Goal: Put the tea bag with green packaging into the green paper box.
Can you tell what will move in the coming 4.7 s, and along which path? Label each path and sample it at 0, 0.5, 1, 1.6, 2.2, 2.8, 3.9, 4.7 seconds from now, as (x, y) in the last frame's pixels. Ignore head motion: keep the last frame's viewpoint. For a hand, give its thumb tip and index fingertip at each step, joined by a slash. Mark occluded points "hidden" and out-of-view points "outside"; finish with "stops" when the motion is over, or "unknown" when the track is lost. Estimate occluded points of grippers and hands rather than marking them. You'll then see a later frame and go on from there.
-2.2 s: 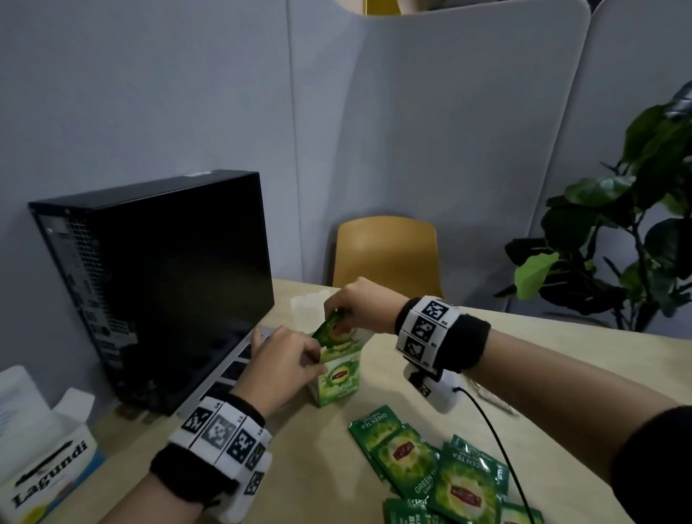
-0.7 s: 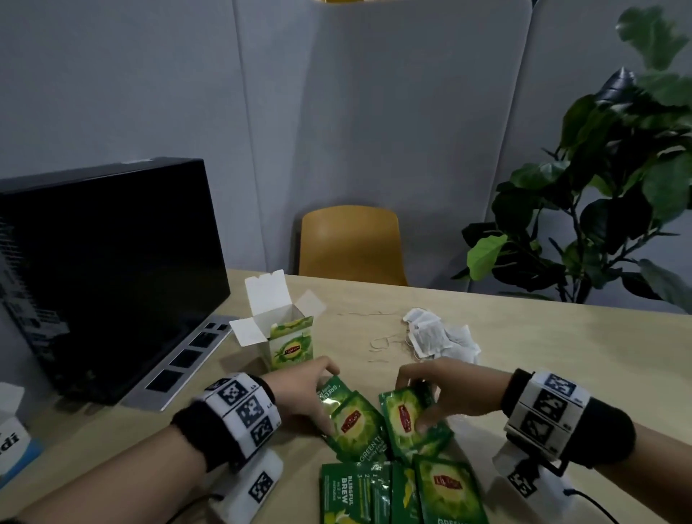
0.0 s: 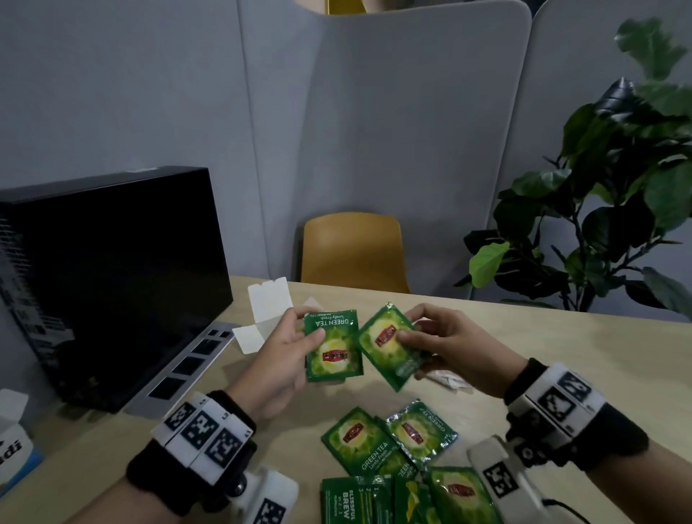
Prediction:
green paper tea box: (280, 342) (280, 342) (280, 342) (280, 342) (289, 355) (288, 355) (277, 318) (277, 318)
green tea sachet: (333, 346) (330, 359) (356, 368) (318, 324) (292, 286) (289, 317) hidden hidden
green tea sachet: (390, 345) (360, 349) (344, 345) (327, 323) (295, 284) (292, 315) hidden hidden
green tea sachet: (359, 441) (359, 441) (359, 441) (359, 441) (359, 441) (359, 441) (359, 441) (336, 373)
green tea sachet: (419, 431) (419, 431) (419, 431) (419, 431) (419, 431) (419, 431) (414, 430) (382, 355)
left hand: (323, 329)/(328, 313) (343, 326)/(353, 316) (350, 360)/(348, 320) (317, 325)/(315, 282) (295, 355)/(283, 331) (287, 354)/(288, 348) (341, 365)/(353, 340) (341, 354)/(349, 350)
right hand: (402, 336)/(401, 332) (361, 335)/(347, 307) (352, 315)/(355, 315) (336, 296)/(341, 286) (307, 279)/(302, 266) (293, 304)/(279, 299) (429, 440)/(395, 407) (389, 353)/(380, 335)

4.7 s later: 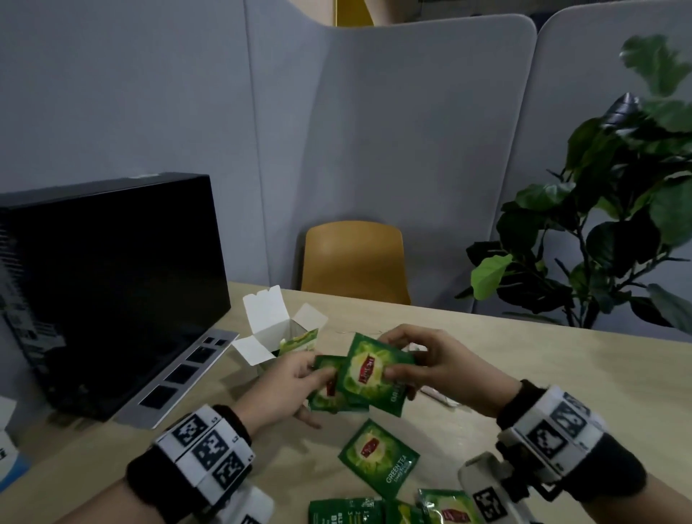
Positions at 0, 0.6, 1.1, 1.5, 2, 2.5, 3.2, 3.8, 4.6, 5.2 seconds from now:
green paper tea box: (288, 345) (288, 345) (278, 360) (281, 364) (284, 368) (289, 362) (283, 357) (283, 357) (283, 357) (291, 365)
green tea sachet: (330, 387) (322, 376) (300, 277) (280, 323) hidden hidden hidden hidden hidden hidden
green tea sachet: (374, 373) (316, 370) (291, 269) (271, 317) hidden hidden hidden hidden hidden hidden
green tea sachet: (378, 457) (378, 457) (378, 457) (378, 457) (378, 457) (378, 457) (403, 418) (317, 377) (293, 342) (284, 318)
green tea sachet: (341, 512) (341, 512) (341, 512) (341, 512) (341, 512) (341, 512) (344, 470) (310, 381) (294, 346) (286, 323)
left hand: (335, 368)/(344, 364) (321, 373)/(318, 329) (300, 354)/(285, 330) (284, 350)/(287, 342) (290, 354)/(275, 322) (292, 363)/(281, 319) (344, 496)/(353, 449) (317, 337)/(352, 365) (320, 378)/(318, 315) (285, 354)/(281, 356)
right hand: (384, 369)/(376, 350) (322, 365)/(311, 317) (300, 273)/(300, 262) (277, 322)/(266, 321) (285, 343)/(285, 343) (311, 306)/(306, 310) (400, 407)/(401, 391) (323, 367)/(333, 352) (308, 323)/(303, 329) (295, 300)/(284, 301)

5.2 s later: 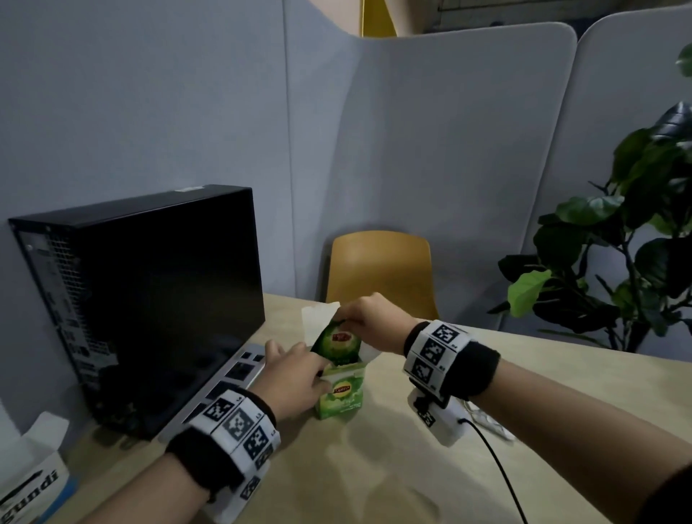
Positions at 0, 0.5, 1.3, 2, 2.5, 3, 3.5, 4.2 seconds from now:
green paper tea box: (341, 390) (342, 396) (349, 389) (360, 375) stops
green tea sachet: outside outside outside outside (548, 452) (451, 437) (408, 446) (378, 422)
green tea sachet: outside outside outside outside (405, 407) (364, 415) (373, 448) (364, 422)
left hand: (331, 377)/(326, 378) (338, 378)/(336, 375) (343, 396)/(355, 355) outside (400, 389)/(416, 379) (386, 365)/(399, 374) (391, 360)/(447, 409) (394, 421)/(388, 380)
right hand: (343, 319)/(330, 320) (337, 361)/(334, 367) (437, 439)/(423, 434) outside (533, 444)/(530, 411) (443, 421)/(427, 376) (399, 428)/(385, 376) (431, 419)/(420, 410)

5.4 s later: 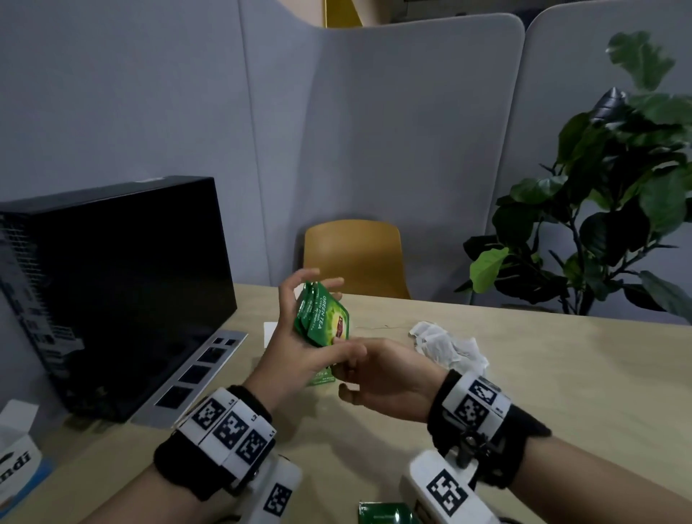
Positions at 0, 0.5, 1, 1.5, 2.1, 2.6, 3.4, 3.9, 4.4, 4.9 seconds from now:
green paper tea box: (321, 375) (321, 375) (321, 375) (314, 361) (313, 361) (315, 360) (314, 365) stops
green tea sachet: (317, 313) (327, 360) (339, 272) (309, 314) (302, 324) hidden hidden hidden hidden hidden
green tea sachet: (309, 312) (324, 362) (337, 274) (307, 315) (301, 325) hidden hidden hidden hidden hidden
green tea sachet: (328, 319) (330, 357) (339, 269) (309, 310) (301, 321) hidden hidden hidden hidden hidden
green tea sachet: (385, 513) (385, 513) hidden hidden hidden hidden hidden (354, 341) (339, 275) (314, 303)
left hand: (363, 348)/(324, 279) (349, 383)/(361, 350) (321, 319)/(307, 311) (299, 359)/(315, 345) (304, 361)/(314, 342) (311, 359)/(314, 316) unknown
right hand: (333, 351)/(330, 345) (332, 339)/(311, 310) (351, 265)/(352, 261) (317, 302)/(313, 295) (309, 322)/(296, 311) (320, 307)/(317, 306) unknown

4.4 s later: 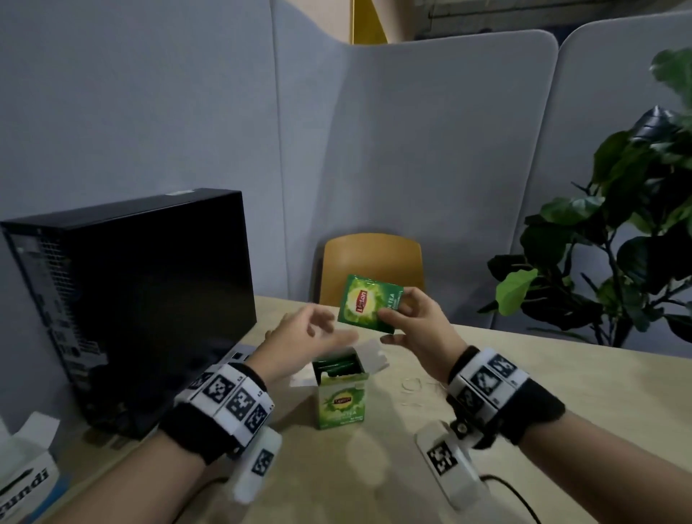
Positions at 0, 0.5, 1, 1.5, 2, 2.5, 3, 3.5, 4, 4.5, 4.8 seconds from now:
green paper tea box: (339, 395) (340, 395) (342, 401) (348, 399) (348, 399) (349, 397) (348, 402) (347, 406) (337, 408) (333, 413) (331, 417)
green tea sachet: (371, 303) (342, 329) (337, 354) hidden hidden hidden hidden hidden hidden hidden hidden
left hand: (361, 330)/(340, 315) (348, 391)/(341, 362) (349, 391)/(354, 362) (321, 371)/(331, 348) (313, 347)/(319, 336) (338, 374)/(329, 324) (332, 369)/(352, 350) (344, 387)/(365, 356) (354, 404)/(374, 371) (351, 405)/(353, 385) (347, 404)/(345, 387)
right hand: (378, 311)/(385, 297) (359, 323)/(350, 314) (340, 335)/(322, 331) (347, 350)/(340, 340) (395, 352)/(382, 352) (358, 363)/(360, 353) (359, 373)/(359, 365) (334, 407)/(353, 364) (345, 411)/(342, 360) (344, 418)/(346, 367) (345, 422)/(344, 369)

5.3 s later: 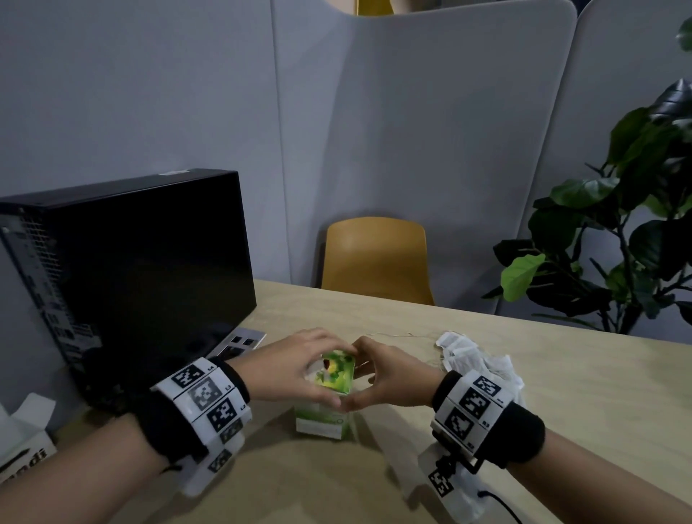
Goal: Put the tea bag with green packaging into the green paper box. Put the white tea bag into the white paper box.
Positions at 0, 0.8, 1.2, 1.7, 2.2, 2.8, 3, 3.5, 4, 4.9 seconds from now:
green paper tea box: (325, 398) (329, 331) (327, 325) (324, 316) stops
white Lagundi paper box: (22, 452) (22, 452) (22, 452) outside (226, 394) (347, 370) (344, 366) (362, 395) (374, 394) (374, 394)
pile of white tea bags: (481, 365) (481, 365) (481, 365) (481, 365) (480, 384) (478, 408) (500, 494) outside outside outside
left hand: (344, 399)/(360, 350) (322, 332)/(324, 295) (229, 308)/(226, 269) outside/(14, 348) (243, 380)/(250, 366) (336, 365)/(340, 356) (331, 361)/(336, 352) (356, 388)/(362, 380) (465, 443)/(473, 430) (438, 372)/(449, 358)
right hand: (338, 405)/(340, 354) (343, 322)/(338, 303) (283, 304)/(276, 296) (30, 469)/(23, 454) (286, 319)/(278, 312) (425, 386)/(423, 360) (428, 475)/(407, 429) (430, 450)/(405, 445) (480, 515)/(485, 492) (558, 371)/(553, 369)

